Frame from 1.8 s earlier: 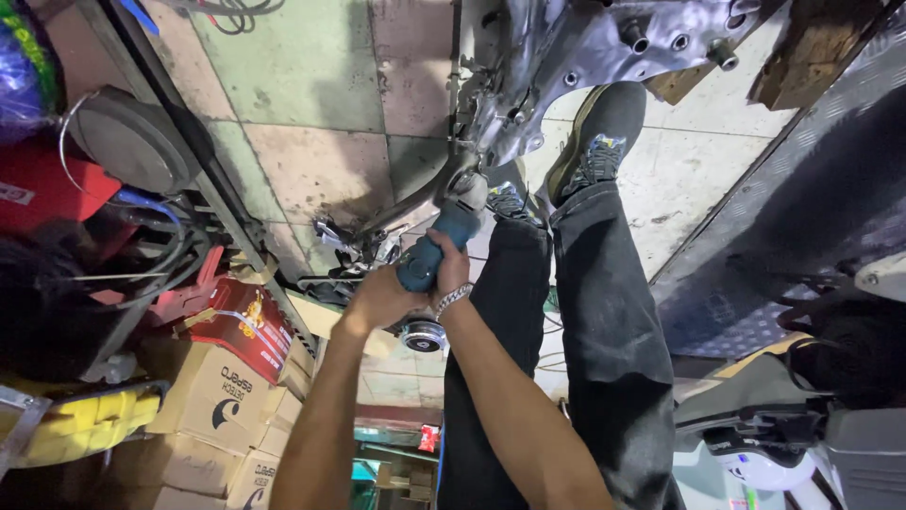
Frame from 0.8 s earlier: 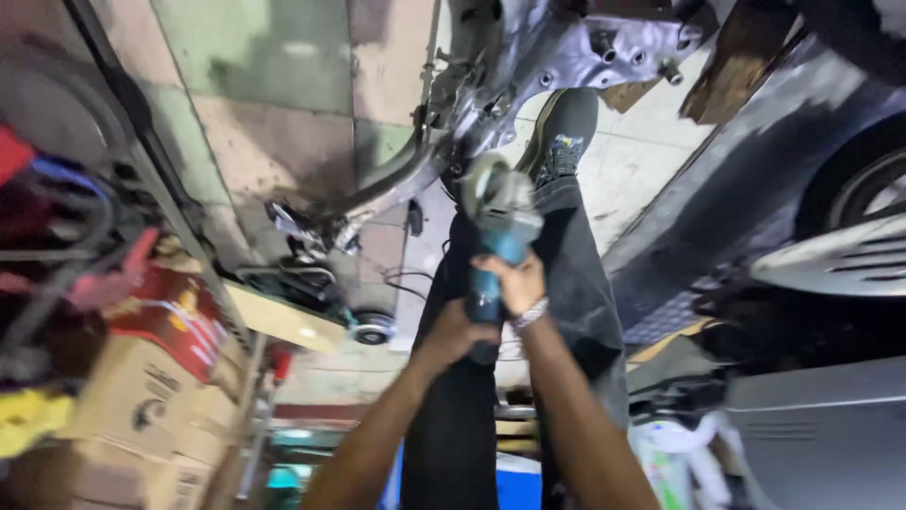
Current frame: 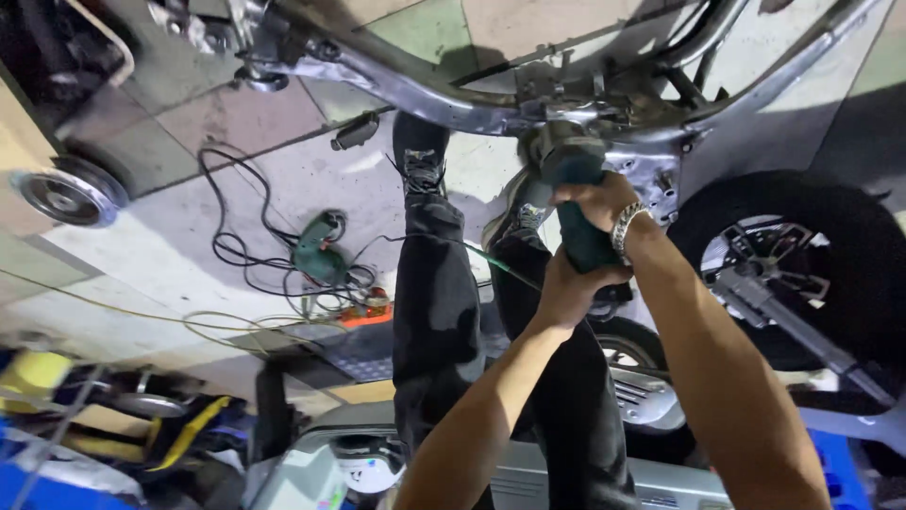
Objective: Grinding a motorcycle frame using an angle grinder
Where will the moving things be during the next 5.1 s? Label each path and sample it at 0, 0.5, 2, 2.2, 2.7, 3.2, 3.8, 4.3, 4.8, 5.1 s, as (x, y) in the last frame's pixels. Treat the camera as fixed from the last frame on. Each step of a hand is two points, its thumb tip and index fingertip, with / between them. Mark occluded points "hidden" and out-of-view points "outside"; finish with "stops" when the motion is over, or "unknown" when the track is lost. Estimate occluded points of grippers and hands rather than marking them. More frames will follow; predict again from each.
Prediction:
teal angle grinder: (579, 194) (557, 178) (362, 139) (343, 142) (317, 157) (300, 138) (316, 143) (328, 143) (336, 143) (341, 147)
left hand: (641, 275)/(610, 249) (617, 237)/(602, 233) (449, 208)/(429, 197) (426, 208)/(405, 198) (383, 218)/(360, 196) (371, 205)/(350, 183) (383, 206)/(362, 187) (390, 210)/(370, 190) (398, 216)/(379, 195) (399, 216)/(376, 193)
right hand: (548, 201)/(568, 193) (527, 185)/(558, 177) (344, 182)/(376, 140) (325, 183)/(358, 143) (308, 192)/(342, 146) (292, 173)/(322, 134) (306, 174)/(336, 133) (318, 174)/(348, 139) (326, 175)/(359, 135) (330, 178)/(363, 141)

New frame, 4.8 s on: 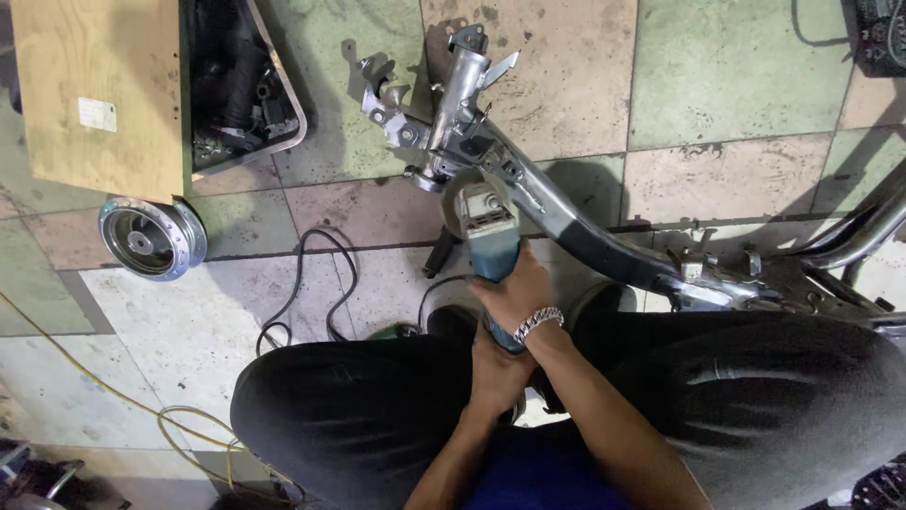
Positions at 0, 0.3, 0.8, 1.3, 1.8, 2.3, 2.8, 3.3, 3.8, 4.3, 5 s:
teal angle grinder: (491, 251) (495, 256) (501, 257) (497, 256) (496, 255) (497, 257) (488, 283) (566, 182) (558, 186) (553, 176) (537, 169)
left hand: (546, 345)/(515, 316) (550, 345)/(517, 313) (548, 347)/(517, 310) (540, 350)/(514, 315) (535, 348)/(500, 321) (532, 353)/(499, 322) (552, 380)/(511, 347) (643, 294)/(609, 256) (628, 286)/(606, 255) (625, 278)/(593, 244) (602, 277)/(565, 239)
right hand: (470, 280)/(511, 250) (472, 284)/(512, 257) (476, 288)/(524, 250) (475, 286)/(509, 255) (470, 283)/(502, 253) (465, 282)/(497, 257) (460, 315)/(502, 270) (528, 221)/(582, 177) (521, 214)/(571, 175) (516, 203)/(566, 165) (502, 205)/(551, 162)

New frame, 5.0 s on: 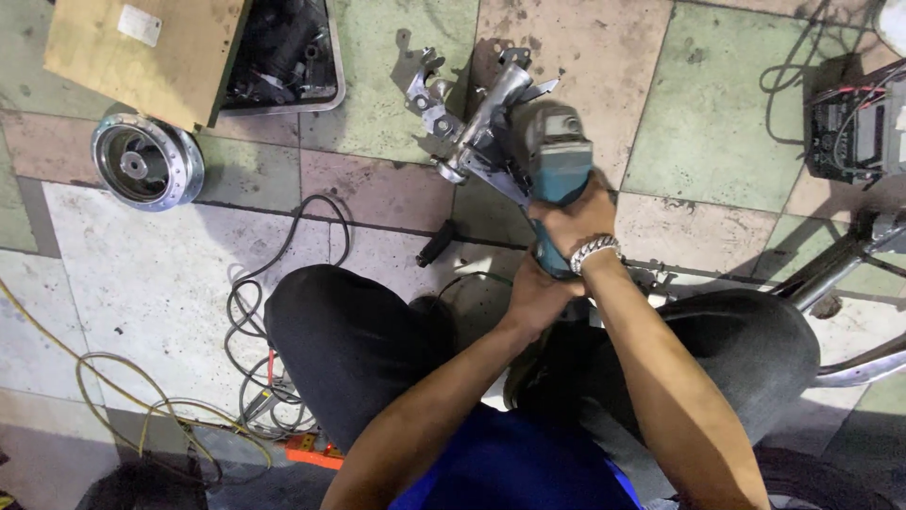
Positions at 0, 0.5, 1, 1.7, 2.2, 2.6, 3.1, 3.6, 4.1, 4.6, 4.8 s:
teal angle grinder: (559, 181) (561, 186) (560, 191) (560, 187) (566, 195) (546, 217) (498, 268) (487, 235) (487, 232) (495, 235) (496, 236)
left hand: (598, 283)/(568, 248) (605, 289)/(576, 256) (604, 296)/(572, 258) (611, 288)/(581, 256) (611, 294)/(583, 262) (597, 323)/(571, 283) (561, 359)/(525, 322) (541, 321)/(508, 295) stops
right hand: (523, 205)/(570, 180) (528, 207)/(574, 184) (521, 215)/(577, 186) (528, 213)/(574, 188) (537, 217)/(579, 197) (511, 251)/(557, 223) (479, 293)/(513, 265) (467, 264)/(496, 246) (465, 257)/(493, 242) (472, 260)/(498, 243) (475, 260)/(500, 244)

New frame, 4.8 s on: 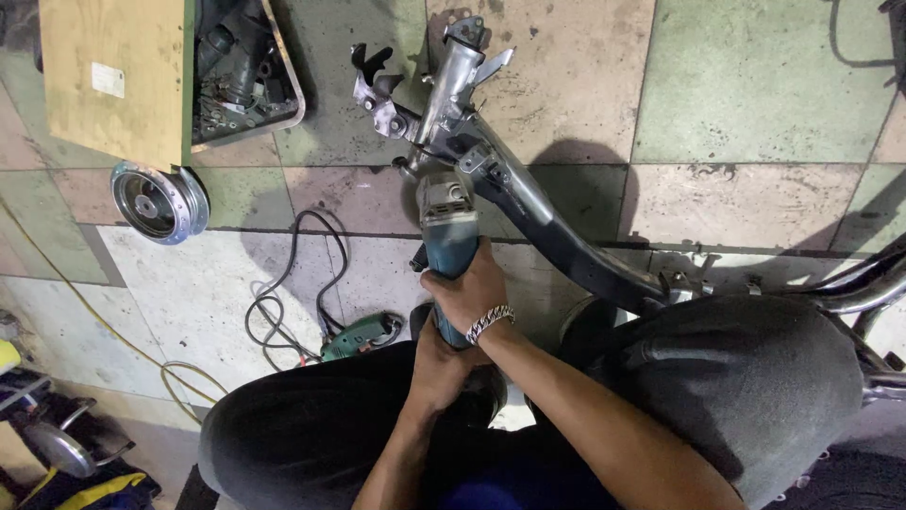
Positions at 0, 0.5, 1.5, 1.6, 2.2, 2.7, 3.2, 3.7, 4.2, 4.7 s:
teal angle grinder: (450, 245) (449, 243) (477, 264) (481, 264) (483, 261) (482, 264) (481, 258) (484, 259) (499, 281) (479, 269)
left hand: (502, 347)/(472, 312) (499, 339)/(467, 315) (530, 368)/(495, 333) (525, 368)/(495, 333) (519, 375)/(496, 328) (517, 373)/(493, 322) (528, 369)/(499, 329) (528, 370)/(500, 335) (521, 395)/(505, 348) (515, 376)/(495, 325)
right hand: (427, 275)/(463, 251) (420, 273)/(459, 249) (447, 290)/(488, 264) (454, 289)/(492, 265) (456, 290)/(491, 270) (453, 291)/(492, 269) (453, 286)/(494, 262) (450, 286)/(498, 255) (464, 306)/(510, 279) (448, 295)/(492, 273)

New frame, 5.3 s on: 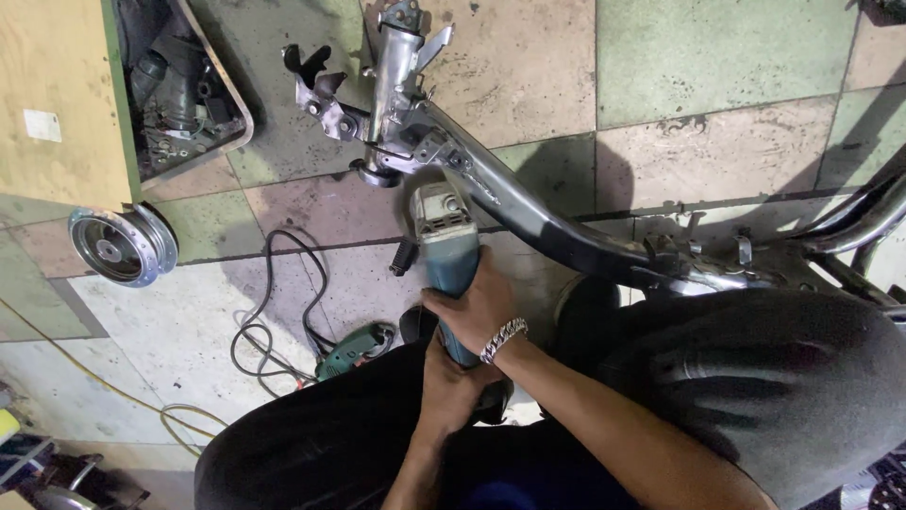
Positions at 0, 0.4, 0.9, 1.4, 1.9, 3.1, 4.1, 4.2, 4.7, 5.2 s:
teal angle grinder: (450, 259) (471, 265) (547, 256) (527, 257) (532, 239) (435, 242) (406, 241) (399, 241) (427, 259) (396, 251)
left hand: (507, 365)/(478, 319) (520, 375)/(489, 324) (592, 376)/(582, 325) (582, 373)/(563, 327) (600, 341)/(601, 321) (504, 330)/(488, 299) (458, 332)/(437, 314) (454, 334)/(434, 312) (468, 366)/(438, 332) (446, 352)/(420, 312)
right hand: (421, 295)/(466, 264) (442, 297)/(484, 261) (520, 293)/(573, 261) (501, 294)/(557, 254) (508, 279)/(565, 233) (424, 281)/(459, 236) (382, 260)/(420, 224) (371, 258)/(417, 223) (405, 272)/(447, 233) (370, 276)/(415, 237)

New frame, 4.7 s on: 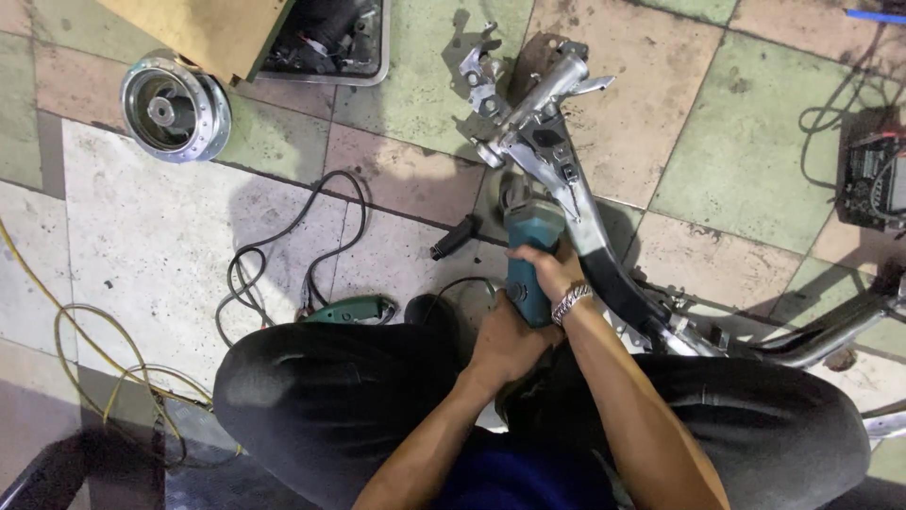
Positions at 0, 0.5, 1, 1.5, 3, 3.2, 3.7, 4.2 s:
teal angle grinder: (532, 244) (512, 226) (496, 193) (491, 182) (495, 198) (504, 206) (507, 209) (515, 205)
left hand: (565, 332)/(519, 306) (551, 314)/(509, 284) (529, 288)/(503, 258) (512, 285)/(489, 261) (534, 292)/(497, 267) (542, 290)/(518, 271) (561, 288)/(542, 271) (566, 290)/(541, 272)
right hand: (502, 249)/(532, 236) (476, 238)/(508, 227) (466, 205)/(505, 205) (464, 197)/(495, 194) (471, 219)/(495, 207) (480, 229)/(506, 219) (478, 235)/(513, 223) (490, 229)/(528, 216)

